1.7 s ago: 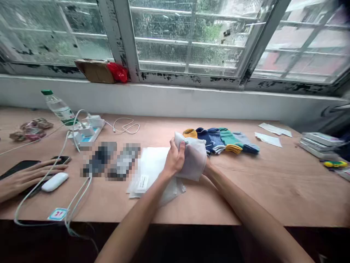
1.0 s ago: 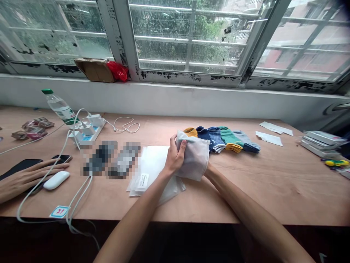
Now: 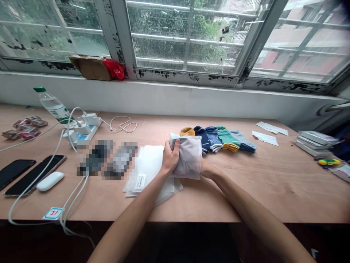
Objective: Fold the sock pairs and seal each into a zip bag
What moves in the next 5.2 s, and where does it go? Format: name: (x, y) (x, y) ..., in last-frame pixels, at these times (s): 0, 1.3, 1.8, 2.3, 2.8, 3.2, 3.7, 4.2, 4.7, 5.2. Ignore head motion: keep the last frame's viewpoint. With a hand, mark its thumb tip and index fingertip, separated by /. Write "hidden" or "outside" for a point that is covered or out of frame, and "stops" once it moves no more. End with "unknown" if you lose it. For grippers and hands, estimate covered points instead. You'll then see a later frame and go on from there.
frosted zip bag with dark socks: (186, 156) (185, 158) (185, 157) (180, 146) (178, 142) (177, 135) (171, 130) (173, 134) (176, 139) (176, 140)
yellow socks with green cuffs: (187, 131) (187, 131) (187, 131) (187, 131) (187, 131) (187, 131) (185, 138) (185, 137) (190, 169) (191, 176)
left hand: (179, 140)/(177, 146) (183, 135)/(185, 132) (192, 129)/(193, 131) (172, 119)/(174, 121) (172, 115)/(174, 117) (183, 146)/(177, 137) (170, 147)/(175, 141) (175, 146)/(174, 142) (174, 154)/(180, 146) (193, 161)/(190, 160)
right hand: (185, 161)/(180, 151) (189, 141)/(189, 148) (192, 129)/(190, 132) (190, 143)/(192, 150) (182, 156)/(184, 156) (180, 138)/(180, 142) (184, 149)/(183, 142) (190, 144)/(188, 141) (199, 153)/(197, 151) (197, 163)/(197, 152)

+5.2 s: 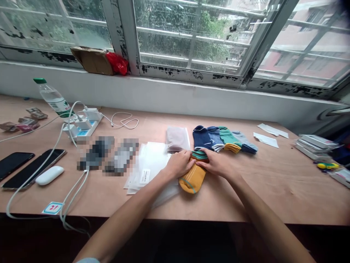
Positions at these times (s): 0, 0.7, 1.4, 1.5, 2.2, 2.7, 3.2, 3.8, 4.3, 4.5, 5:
left hand: (195, 160)/(191, 159) (201, 159)/(199, 161) (197, 159)/(197, 161) (199, 159)/(198, 161) (192, 156)/(192, 155) (196, 160)/(195, 161) (193, 154)/(194, 157) (191, 155)/(191, 157) (193, 156)/(194, 159) (193, 156)/(193, 159) (198, 161)/(197, 159)
right hand: (198, 162)/(198, 151) (201, 161)/(199, 159) (203, 162)/(201, 165) (204, 163)/(200, 159) (203, 163)/(201, 168) (205, 163)/(200, 157) (203, 163)/(199, 164) (202, 161)/(198, 161) stops

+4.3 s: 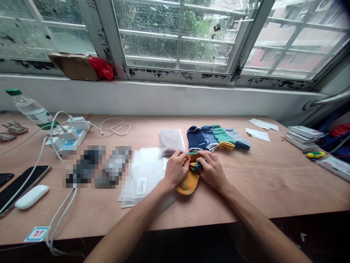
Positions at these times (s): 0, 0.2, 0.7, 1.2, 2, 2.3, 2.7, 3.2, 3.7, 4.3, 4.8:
yellow socks with green cuffs: (189, 178) (189, 178) (188, 179) (188, 176) (188, 177) (188, 176) (188, 177) (189, 177) (190, 174) (192, 155) (187, 151)
left hand: (188, 159)/(190, 162) (188, 159)/(189, 162) (194, 164)/(193, 162) (188, 158)/(185, 159) (192, 156)/(192, 158) (197, 159)/(193, 162) (186, 157)/(186, 160) (187, 158)/(184, 160) (202, 170)/(197, 157) (190, 150)/(191, 148) (173, 169)/(168, 170)
right hand: (201, 164)/(195, 162) (202, 164)/(196, 162) (200, 164)/(194, 163) (199, 164)/(194, 164) (201, 164)/(195, 150) (200, 165)/(195, 162) (201, 165)/(195, 165) (200, 166)/(195, 165) (201, 167)/(195, 158) (199, 157)/(199, 148) (188, 154)/(188, 147)

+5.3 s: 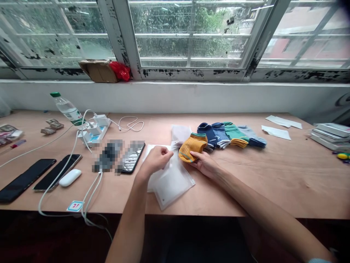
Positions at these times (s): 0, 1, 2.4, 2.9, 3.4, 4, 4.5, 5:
yellow socks with green cuffs: (192, 148) (196, 144) (202, 141) (201, 141) (197, 144) (197, 145) (204, 146) (204, 150)
frosted zip bag with label: (159, 152) (177, 144) (179, 148) (176, 147) (172, 149) (173, 148) (175, 146) (182, 151)
left hand: (171, 154)/(168, 161) (187, 144)/(185, 152) (196, 155)/(194, 158) (195, 149)/(193, 151) (191, 148)/(188, 150) (190, 145)/(188, 146) (196, 145)/(193, 148) (201, 148)/(198, 151)
right hand: (191, 152)/(188, 145) (192, 151)/(191, 144) (191, 155)/(190, 150) (196, 149)/(194, 146) (191, 157)/(189, 152) (196, 149)/(192, 149) (194, 154)/(191, 154) (192, 162)/(192, 156)

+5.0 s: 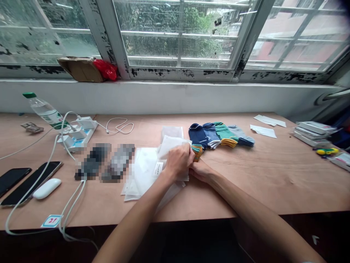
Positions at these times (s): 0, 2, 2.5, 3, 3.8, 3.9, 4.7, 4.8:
yellow socks with green cuffs: (195, 152) hidden (189, 153) (189, 153) (172, 149) (175, 149) (173, 146) (172, 145)
frosted zip bag with label: (172, 155) (185, 151) (191, 157) (191, 157) (173, 149) (175, 149) (173, 144) (173, 143)
left hand: (191, 150)/(189, 153) (210, 163)/(207, 162) (184, 140)/(182, 143) (186, 144)/(183, 146) (169, 141)/(159, 133) (182, 150)/(175, 145) (186, 159)/(185, 162) (183, 158)/(184, 161)

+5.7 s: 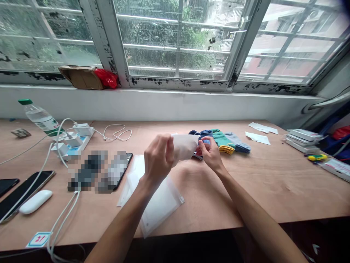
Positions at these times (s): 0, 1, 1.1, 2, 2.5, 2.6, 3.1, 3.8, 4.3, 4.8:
frosted zip bag with dark socks: (175, 136) (169, 143) (167, 141) (159, 146) stops
yellow socks with green cuffs: (182, 148) (188, 144) (186, 144) (169, 147) (169, 144) (169, 145) (173, 145) stops
frosted zip bag with label: (182, 148) (188, 145) (187, 145) (171, 148) (171, 146) stops
navy socks with white trim: (196, 136) (196, 136) (196, 136) (195, 142) (196, 148) (198, 146) (195, 174) (199, 173) (193, 173) (193, 172)
left hand: (171, 141)/(173, 142) (165, 147)/(164, 138) (161, 144)/(165, 138) (177, 151)/(177, 150) (176, 151)/(177, 149) (177, 151)/(177, 148) (192, 160)/(189, 162) (193, 164)/(195, 163) (188, 162)/(185, 160) (185, 161)/(185, 162)
right hand: (199, 143)/(198, 142) (199, 152)/(203, 146) (197, 154)/(201, 145) (202, 156)/(194, 147) (198, 159)/(193, 154) (201, 154)/(199, 148) (201, 154)/(200, 148) (199, 167)/(193, 156) (205, 169)/(199, 170) (205, 169)/(200, 169)

